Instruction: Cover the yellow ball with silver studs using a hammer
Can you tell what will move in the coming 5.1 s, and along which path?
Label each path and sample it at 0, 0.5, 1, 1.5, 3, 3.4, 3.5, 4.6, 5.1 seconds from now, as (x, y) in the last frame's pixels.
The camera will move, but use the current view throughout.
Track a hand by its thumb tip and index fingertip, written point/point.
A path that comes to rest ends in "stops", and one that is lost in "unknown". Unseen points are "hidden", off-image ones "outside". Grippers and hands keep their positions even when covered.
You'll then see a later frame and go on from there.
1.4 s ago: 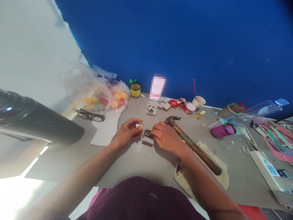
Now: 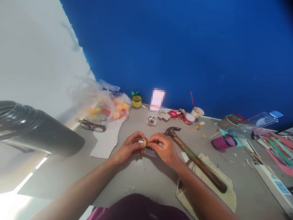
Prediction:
claw hammer with wooden handle: (194, 157) (194, 157) (194, 157) (194, 157) (194, 157) (194, 157) (194, 157) (184, 141) (176, 148)
left hand: (146, 143)/(144, 141) (146, 143)/(147, 148) (147, 142)/(145, 147) (146, 143)/(146, 135) (148, 147)/(148, 139) (148, 148)/(147, 141) (148, 148)/(147, 141) (147, 143)/(145, 137) (147, 144)/(147, 139)
right hand: (147, 143)/(148, 145) (146, 144)/(142, 144) (147, 144)/(143, 144) (148, 143)/(149, 144) (147, 146)/(150, 146) (147, 146)/(150, 147) (147, 146)/(150, 146) (174, 135)/(175, 138) (163, 141)/(157, 135)

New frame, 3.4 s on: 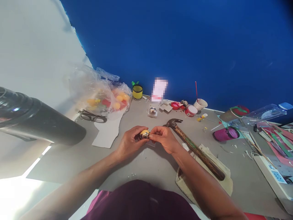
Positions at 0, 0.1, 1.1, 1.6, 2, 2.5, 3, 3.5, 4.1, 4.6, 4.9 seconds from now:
yellow ball with silver studs: (145, 134) (144, 134) (142, 130) (141, 130) (140, 130) (143, 128) stops
claw hammer with wooden handle: (193, 147) (193, 147) (186, 132) (178, 138) (184, 139) (189, 140) (188, 145) stops
left hand: (149, 138)/(148, 131) (149, 139)/(148, 132) (148, 134)/(146, 127) (148, 135)/(148, 129) (145, 134)/(146, 125) (145, 132)/(147, 124) (146, 132)/(146, 123) (145, 130)/(147, 126) (145, 131)/(146, 125) (145, 131)/(145, 124) (146, 132)/(142, 125)
right hand: (148, 137)/(151, 137) (148, 136)/(151, 137) (175, 127)/(177, 129) (164, 131)/(158, 126) unknown

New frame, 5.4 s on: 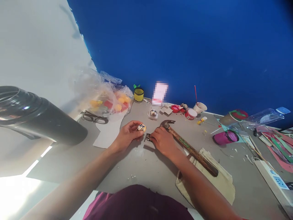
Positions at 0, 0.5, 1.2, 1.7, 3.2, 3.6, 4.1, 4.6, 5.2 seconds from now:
yellow ball with silver studs: (142, 128) (144, 128) (141, 126) (143, 129) (144, 136) (143, 136) (143, 135) (143, 134) (138, 131)
claw hammer with wooden handle: (188, 146) (188, 146) (188, 146) (188, 146) (188, 146) (188, 146) (188, 146) (188, 146) (184, 135)
left hand: (145, 132)/(142, 126) (144, 131)/(146, 124) (139, 124)/(144, 125) (146, 133)/(146, 125) (146, 141)/(148, 137) (147, 141)/(148, 136) (148, 140)/(147, 135) (148, 137)/(148, 134) (147, 137)/(144, 131)
right hand: (151, 138)/(151, 139) (150, 138)/(151, 141) (154, 133)/(154, 134) (154, 134)/(154, 133) (148, 139)/(150, 139) (147, 139)/(150, 139) (148, 138)/(148, 138) (168, 129)/(172, 127) (171, 127)/(171, 124)

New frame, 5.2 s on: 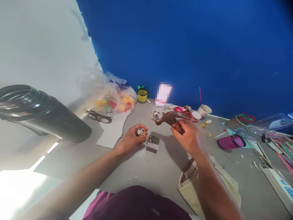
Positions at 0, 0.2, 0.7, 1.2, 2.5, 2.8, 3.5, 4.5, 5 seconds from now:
yellow ball with silver studs: (141, 132) (141, 133) (141, 131) (142, 133) (144, 137) (145, 141) hidden (142, 134) (144, 134)
claw hammer with wooden handle: (188, 137) (180, 142) (184, 141) (183, 142) (184, 145) (185, 146) (185, 145) (191, 148) (193, 149)
left hand: (149, 138)/(146, 131) (150, 139)/(147, 134) (147, 137)/(145, 134) (150, 139)/(147, 135) (150, 144)/(152, 129) (148, 145)/(153, 127) unknown
right hand: (173, 128)/(174, 126) (165, 133)/(164, 135) (165, 133)/(165, 135) (166, 133)/(165, 129) (166, 137)/(170, 141) (166, 138)/(170, 142) (165, 136)/(165, 138) (170, 129)/(170, 130) (154, 141)/(155, 144)

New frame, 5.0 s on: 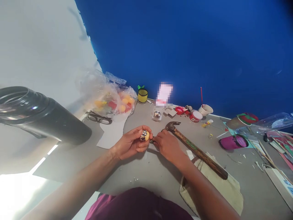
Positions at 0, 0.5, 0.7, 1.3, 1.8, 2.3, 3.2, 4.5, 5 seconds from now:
left hand: (145, 131)/(150, 133) (144, 129)/(151, 130) (144, 127)/(150, 131) (144, 127)/(149, 130) (145, 129)/(149, 130) (152, 136)/(150, 138) (152, 136)/(153, 134) (154, 144)/(156, 136) (153, 142)/(154, 134)
right hand: (155, 142)/(156, 145) (156, 141)/(157, 144) (156, 141)/(157, 144) (158, 139)/(156, 141) (158, 136)/(157, 136) (153, 138)/(154, 137) (155, 137)/(155, 137) (153, 142)/(155, 142) (152, 140)/(155, 141)

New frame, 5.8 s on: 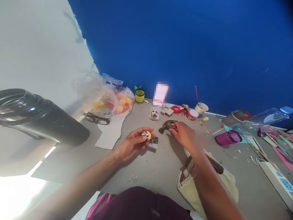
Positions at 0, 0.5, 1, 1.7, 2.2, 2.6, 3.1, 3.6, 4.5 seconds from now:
yellow ball with silver studs: (146, 136) (143, 136) (142, 132) (142, 129) (143, 131) (142, 130) (143, 130) (144, 131) (146, 134)
claw hammer with wooden handle: (190, 145) (193, 144) (180, 138) (184, 134) (190, 145) stops
left hand: (148, 138)/(153, 131) (144, 131)/(150, 132) (149, 137)/(149, 131) (147, 135)/(147, 126) (146, 133)/(147, 126) (146, 131)/(146, 127) (144, 133)/(148, 126) (143, 133)/(148, 127) (150, 139)/(151, 129)
right hand: (170, 129)/(172, 130) (174, 131)/(176, 128) (165, 131)/(164, 131) (170, 128)/(170, 125) (172, 131)/(172, 129) (153, 139)/(152, 139) (152, 139)/(151, 141) (153, 136)/(149, 138) (150, 137)/(152, 137)

